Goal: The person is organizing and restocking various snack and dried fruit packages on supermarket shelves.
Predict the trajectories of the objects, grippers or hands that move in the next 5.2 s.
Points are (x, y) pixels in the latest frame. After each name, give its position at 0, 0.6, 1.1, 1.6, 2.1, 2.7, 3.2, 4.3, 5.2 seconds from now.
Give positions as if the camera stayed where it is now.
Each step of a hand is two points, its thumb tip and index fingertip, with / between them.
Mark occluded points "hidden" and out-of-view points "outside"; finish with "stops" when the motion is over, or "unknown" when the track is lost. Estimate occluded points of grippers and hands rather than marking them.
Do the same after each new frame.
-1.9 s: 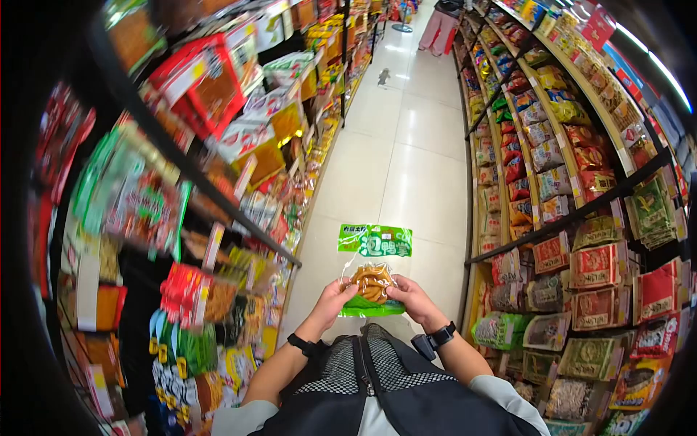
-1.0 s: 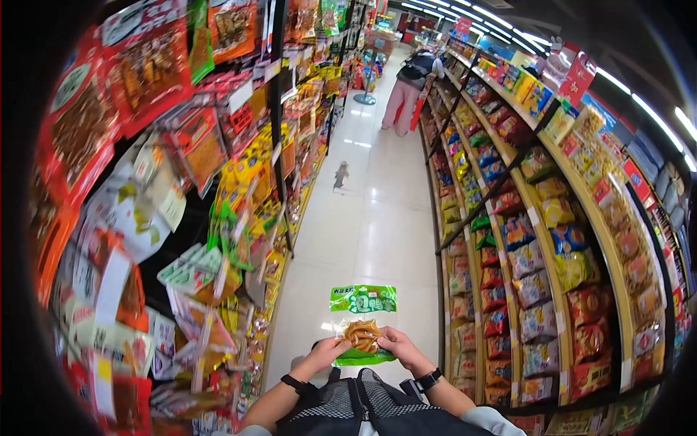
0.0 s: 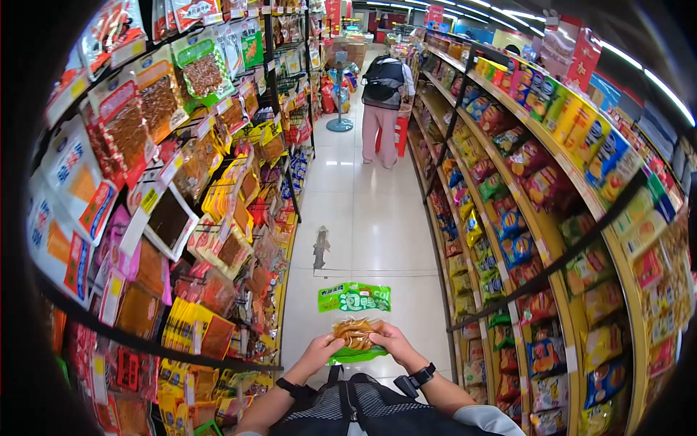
light green clear-window duck snack pack: (355, 322) (347, 187) (345, 147) (350, 115) (351, 101) (321, 77) (306, 60) (300, 55) (294, 58)
left hand: (342, 341)/(349, 339) (335, 196)/(339, 202) (336, 154)/(338, 160) (345, 119)/(347, 123) (346, 106)/(348, 110) (319, 81)/(319, 85) (307, 64)/(305, 67) (296, 50)/(294, 52) (288, 51)/(285, 54)
right hand: (370, 335)/(366, 332) (358, 199)/(357, 198) (353, 152)/(350, 153) (357, 116)/(353, 119) (356, 101)/(354, 104) (322, 72)/(321, 73) (307, 56)/(306, 56) (301, 51)/(298, 53) (294, 53)/(293, 54)

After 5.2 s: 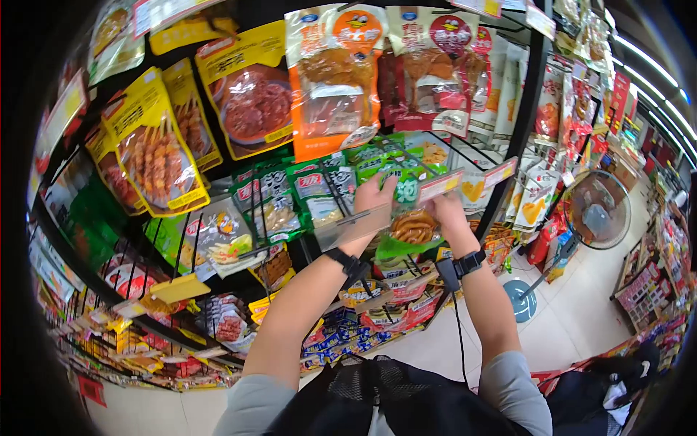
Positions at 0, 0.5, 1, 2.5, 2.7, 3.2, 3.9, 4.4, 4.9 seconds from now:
light green clear-window duck snack pack: (412, 209) (391, 180) (388, 178) hidden hidden hidden hidden hidden hidden
silver-gray chicken feet pouch: (222, 234) (222, 234) (222, 234) (217, 328) (221, 342) (235, 384) outside outside hidden
left hand: (394, 176)/(391, 177) (380, 187)/(367, 169) (322, 316)/(324, 321) (189, 324)/(198, 313) (199, 348)/(208, 338) (210, 398)/(214, 390) outside outside unknown
right hand: (431, 186)/(428, 187) (420, 187)/(422, 182) (386, 311)/(384, 312) (226, 321)/(227, 314) (230, 343)/(232, 333) (252, 381)/(253, 376) outside outside unknown

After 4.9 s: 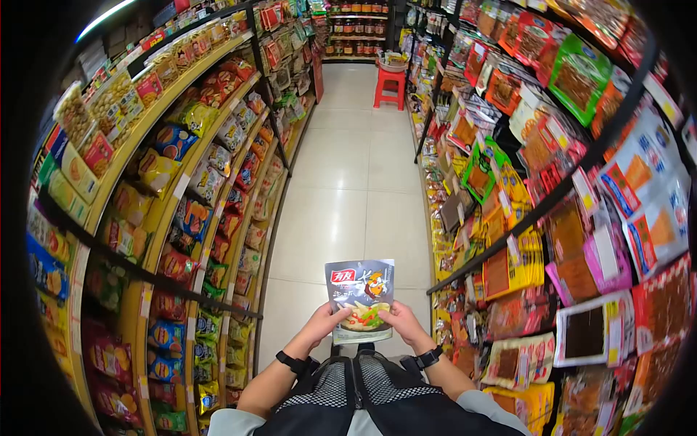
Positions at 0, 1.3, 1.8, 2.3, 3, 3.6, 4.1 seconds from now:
silver-gray chicken feet pouch: (360, 300) (360, 89) (358, 71) (356, 51) (351, 41) (367, 37) (375, 37)
left hand: (349, 311)/(352, 307) (355, 93)/(356, 98) (354, 71)/(355, 75) (352, 52)/(352, 55) (347, 41)/(348, 42) (362, 37)/(365, 38) (371, 38)/(373, 40)
right hand: (379, 312)/(375, 303) (368, 91)/(366, 94) (365, 72)/(364, 75) (360, 52)/(360, 55) (355, 41)/(355, 43) (365, 36)/(365, 39) (373, 34)/(376, 36)

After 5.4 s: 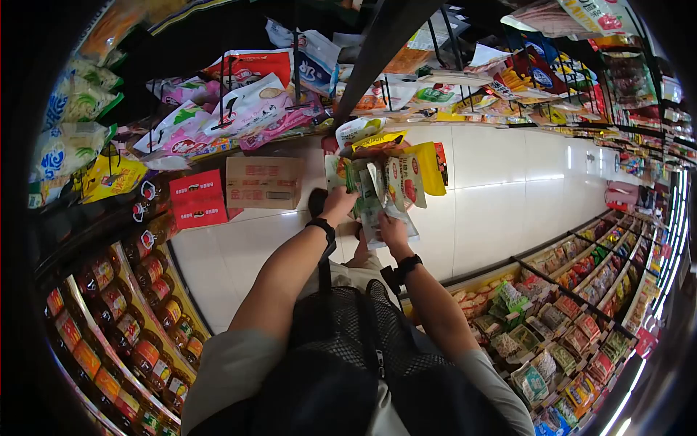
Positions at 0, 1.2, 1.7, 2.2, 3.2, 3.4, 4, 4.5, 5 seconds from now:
dark green raisin bag: (354, 185) (379, 240) (309, 268) (295, 260) (65, 261) hidden hidden hidden hidden
left hand: (359, 193)/(351, 198) (343, 265)/(351, 249) (295, 303)/(304, 287) (275, 273)/(288, 278) unknown
right hand: (377, 216)/(379, 219) (413, 254)/(397, 245) (333, 271)/(322, 264) (307, 256)/(297, 260) (65, 319)/(55, 281) unknown

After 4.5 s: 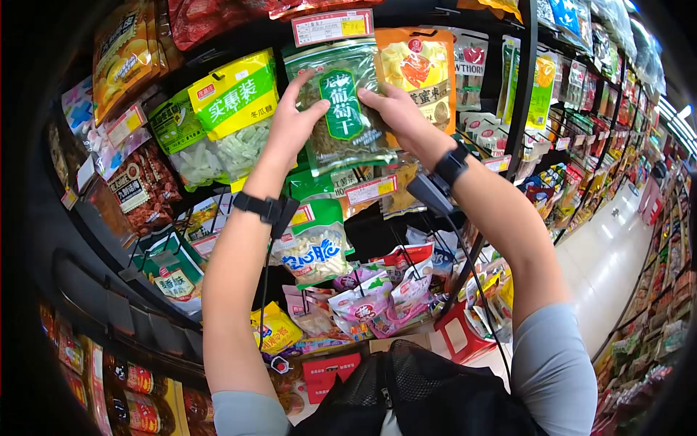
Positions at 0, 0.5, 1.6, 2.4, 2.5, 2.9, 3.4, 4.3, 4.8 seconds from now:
yellow-green winter melon candy bag: (240, 117) (240, 117) (240, 117) (245, 127) (237, 136) (243, 199) (444, 340) (556, 285) (522, 286)
left hand: (330, 103)/(315, 71) (321, 194)/(301, 157) (378, 333)/(378, 344) (226, 161)/(222, 154) (217, 166)/(223, 154) (192, 229)/(206, 198) (427, 364)/(429, 347) (521, 299)/(522, 287) (465, 330)/(467, 328)
right hand: (361, 90)/(356, 93) (422, 210)/(417, 204) (421, 324)/(421, 329) (267, 146)/(275, 137) (256, 150)/(259, 148) (265, 213)/(283, 203) (458, 359)/(456, 345) (548, 311)/(548, 297) (516, 306)/(516, 302)

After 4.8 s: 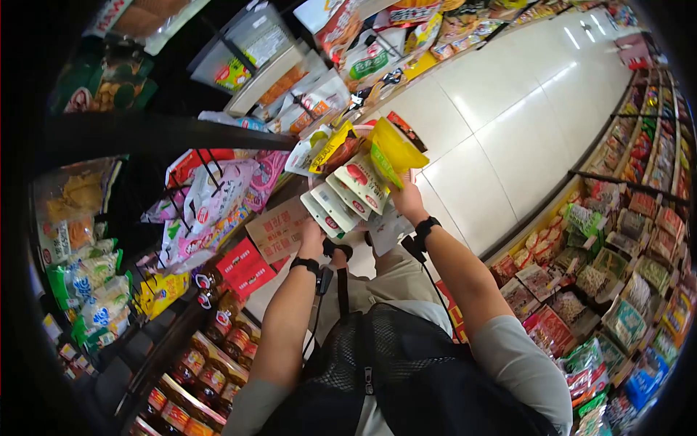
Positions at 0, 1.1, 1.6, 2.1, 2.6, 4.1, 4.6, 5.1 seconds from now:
yellow-green winter melon candy bag: (386, 166) (373, 186) stops
green-bordered white chicken feet pack: (320, 216) (346, 197) (337, 198) (340, 224) (289, 285) (388, 324) (410, 298) (532, 226)
left hand: (318, 219)/(321, 213) (371, 194)/(367, 203) (362, 195)/(360, 197) (343, 219)/(346, 227) (270, 296)/(273, 274) (366, 334)/(375, 323) (385, 312)/(393, 298) (521, 242)/(515, 230)
right hand: (389, 185)/(392, 173) (406, 223)/(397, 209) (411, 225)/(403, 208) (418, 237)/(407, 220) (422, 235)/(415, 212) (390, 349)/(390, 336) (416, 319)/(413, 306) (538, 248)/(531, 236)

